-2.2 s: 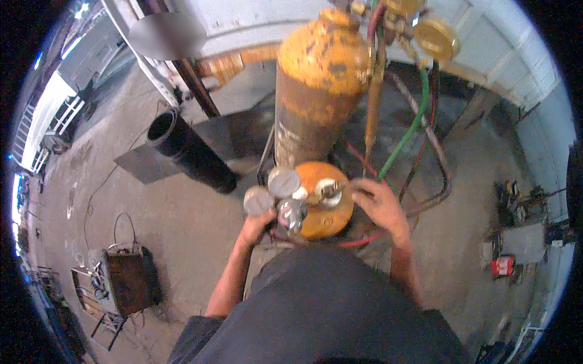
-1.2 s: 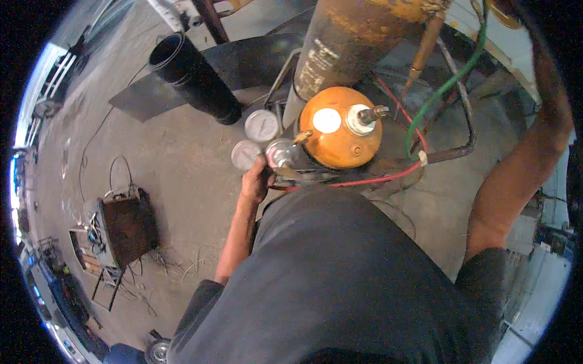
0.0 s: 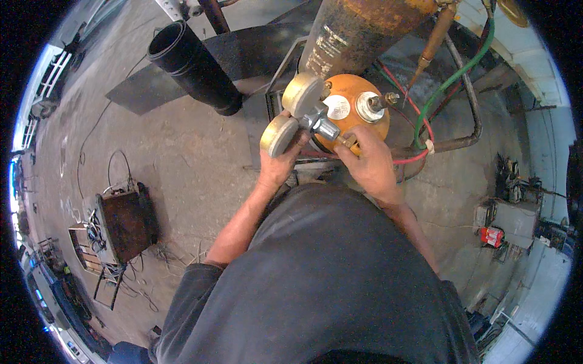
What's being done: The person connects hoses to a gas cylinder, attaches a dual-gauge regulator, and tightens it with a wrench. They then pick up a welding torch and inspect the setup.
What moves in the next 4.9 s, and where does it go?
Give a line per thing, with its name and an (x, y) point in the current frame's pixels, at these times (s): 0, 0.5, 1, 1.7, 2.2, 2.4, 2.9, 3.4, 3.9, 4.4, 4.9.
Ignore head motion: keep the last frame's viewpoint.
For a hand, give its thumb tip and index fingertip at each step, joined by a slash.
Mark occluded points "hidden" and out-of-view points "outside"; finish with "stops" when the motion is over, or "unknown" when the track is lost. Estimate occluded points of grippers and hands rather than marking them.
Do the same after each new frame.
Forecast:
dual-gauge gas regulator: (301, 116) (304, 117) (308, 113) (321, 114) (310, 91) (315, 86) (322, 92) stops
left hand: (307, 136)/(292, 117) (307, 136)/(291, 117) (315, 131)/(301, 124) (318, 125)/(306, 117) (303, 96)/(297, 94) (305, 87)/(301, 93) (314, 93)/(310, 103) (313, 96)/(310, 108) stops
right hand: (340, 146)/(345, 137) (358, 129)/(333, 154) (370, 120)/(350, 135) (389, 105)/(381, 92) (356, 97)/(344, 90) (354, 98)/(346, 90) (358, 98)/(346, 92) (362, 113)/(353, 104) (359, 104)/(348, 98) (363, 112)/(350, 102) (361, 96)/(357, 88)

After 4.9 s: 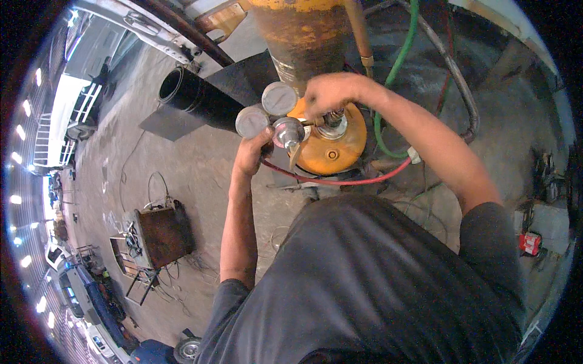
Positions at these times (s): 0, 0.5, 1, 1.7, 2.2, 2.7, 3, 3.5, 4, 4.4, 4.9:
dual-gauge gas regulator: (278, 121) (280, 119) (280, 120) (301, 120) (313, 115) (309, 112) (317, 117) (310, 118) (305, 122) (296, 125) (291, 124)
left hand: (268, 126)/(273, 135) (271, 125)/(274, 132) (277, 128)/(279, 129) (296, 129)/(296, 114) (294, 132)/(295, 116) (299, 130)/(300, 117) (297, 133)/(299, 121) (292, 133)/(295, 119) (289, 133)/(292, 118) (289, 135)/(291, 122) (284, 136)/(286, 125)
right hand: (310, 116)/(314, 107) (317, 112)/(317, 105) (317, 107)/(315, 101) (344, 122)/(334, 104) (359, 116)/(350, 95) (353, 119)/(343, 101) (359, 117)/(348, 100) (354, 116)/(342, 97) (344, 124)/(342, 110) (341, 125)/(332, 110) (337, 123)/(331, 111)

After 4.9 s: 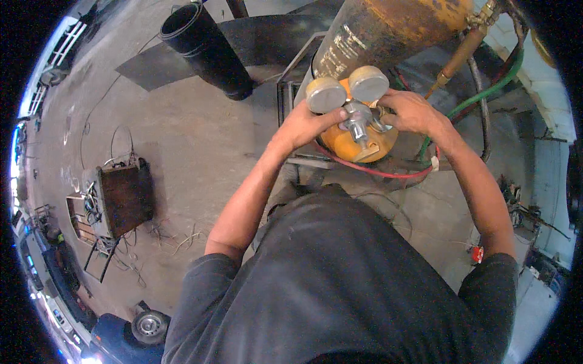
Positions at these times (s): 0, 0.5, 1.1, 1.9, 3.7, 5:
rusty pipe wrench: (308, 163) (308, 163) (308, 163) (259, 162) (267, 185) (396, 146)
left hand: (342, 115)/(338, 101) (313, 124)/(315, 119) (249, 143)/(251, 134) (203, 197)/(202, 196) (215, 170)/(216, 167) (334, 121)/(333, 113)
right hand: (387, 116)/(381, 102) (386, 118)/(383, 104) (430, 158)/(439, 151) (245, 164)/(247, 160) (240, 209)/(252, 200) (408, 162)/(412, 150)

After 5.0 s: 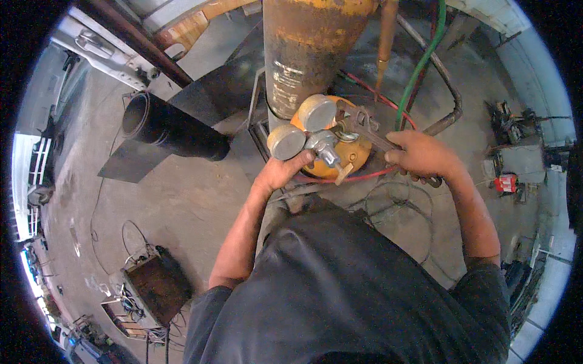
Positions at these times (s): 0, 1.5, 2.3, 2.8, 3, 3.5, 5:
dual-gauge gas regulator: (312, 136) (314, 139) (316, 149) (315, 149) (315, 145) stops
rusty pipe wrench: (378, 139) (365, 143) (365, 144) (362, 149) (363, 149) (368, 139) (366, 153)
left hand: (312, 154)/(308, 145) (316, 143)/(325, 129) (324, 166)/(310, 152) (320, 166)/(310, 151) (321, 165)/(310, 149) (293, 158)/(297, 141) (352, 114)/(348, 132)
right hand: (392, 157)/(391, 143) (379, 182)/(384, 162) (380, 204)/(380, 202) (372, 206)/(370, 202) (371, 205)/(369, 202) (379, 192)/(382, 190) (369, 194)/(374, 193)

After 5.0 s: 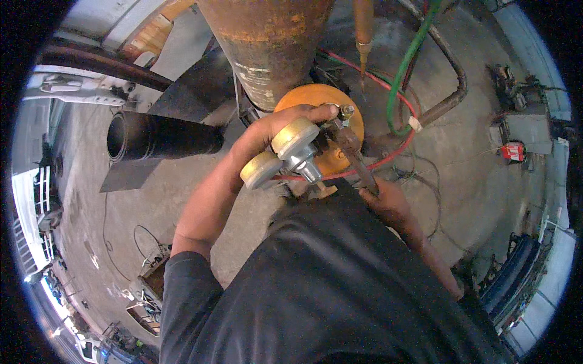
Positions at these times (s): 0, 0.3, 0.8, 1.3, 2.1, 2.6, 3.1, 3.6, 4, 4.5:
dual-gauge gas regulator: (290, 155) (285, 162) (285, 170) (286, 173) (288, 159) (293, 153) (292, 153) (293, 154) (291, 161) (289, 177)
rusty pipe wrench: (353, 155) (343, 155) (340, 164) (340, 164) (345, 148) (350, 142) (353, 145) (353, 142) (347, 147) (346, 161)
left hand: (332, 113)/(331, 130) (317, 122)/(320, 138) (316, 128)/(325, 142) (316, 129)/(325, 141) (298, 137)/(299, 132) (272, 187)/(272, 155) (286, 179)/(281, 157) (278, 152)/(289, 140) (301, 165)/(317, 146) (315, 155)/(324, 171)
right hand: (362, 193)/(368, 190) (360, 200)/(366, 197) (364, 207)/(363, 199) (364, 207)/(363, 201) (355, 193)/(359, 189) (357, 185)/(361, 175) (364, 185)/(368, 178) (364, 186)/(368, 170) (357, 185)/(364, 171) (361, 202)/(362, 199)

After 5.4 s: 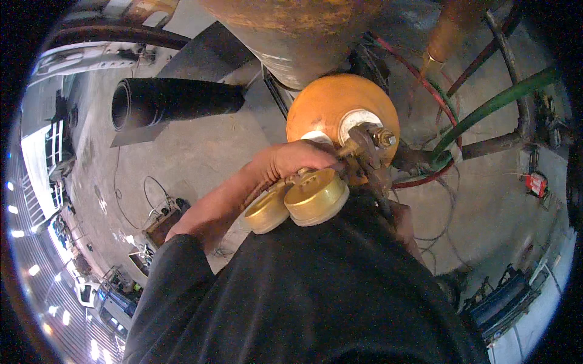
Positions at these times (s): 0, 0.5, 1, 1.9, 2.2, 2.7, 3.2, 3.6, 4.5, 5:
dual-gauge gas regulator: (304, 198) (304, 213) (311, 232) stops
rusty pipe wrench: (373, 169) (382, 156) (447, 180) (217, 234) (196, 224) (168, 247) (144, 227) (138, 217) (141, 242) (145, 236)
left hand: (334, 181)/(342, 185) (331, 188)/(347, 170) (207, 193)/(225, 175) outside outside (157, 345)/(159, 337) (231, 257)/(235, 256) (222, 243)/(226, 241) (205, 234)/(212, 232) (182, 259)/(186, 255)
right hand: (376, 218)/(379, 211) (379, 202)/(382, 198) (408, 213)/(410, 208) (256, 266)/(259, 256) (233, 249)/(238, 240) (182, 259)/(184, 247) (142, 221)/(140, 211) (140, 214)/(140, 206) (144, 241)/(144, 236) (149, 233)/(147, 230)

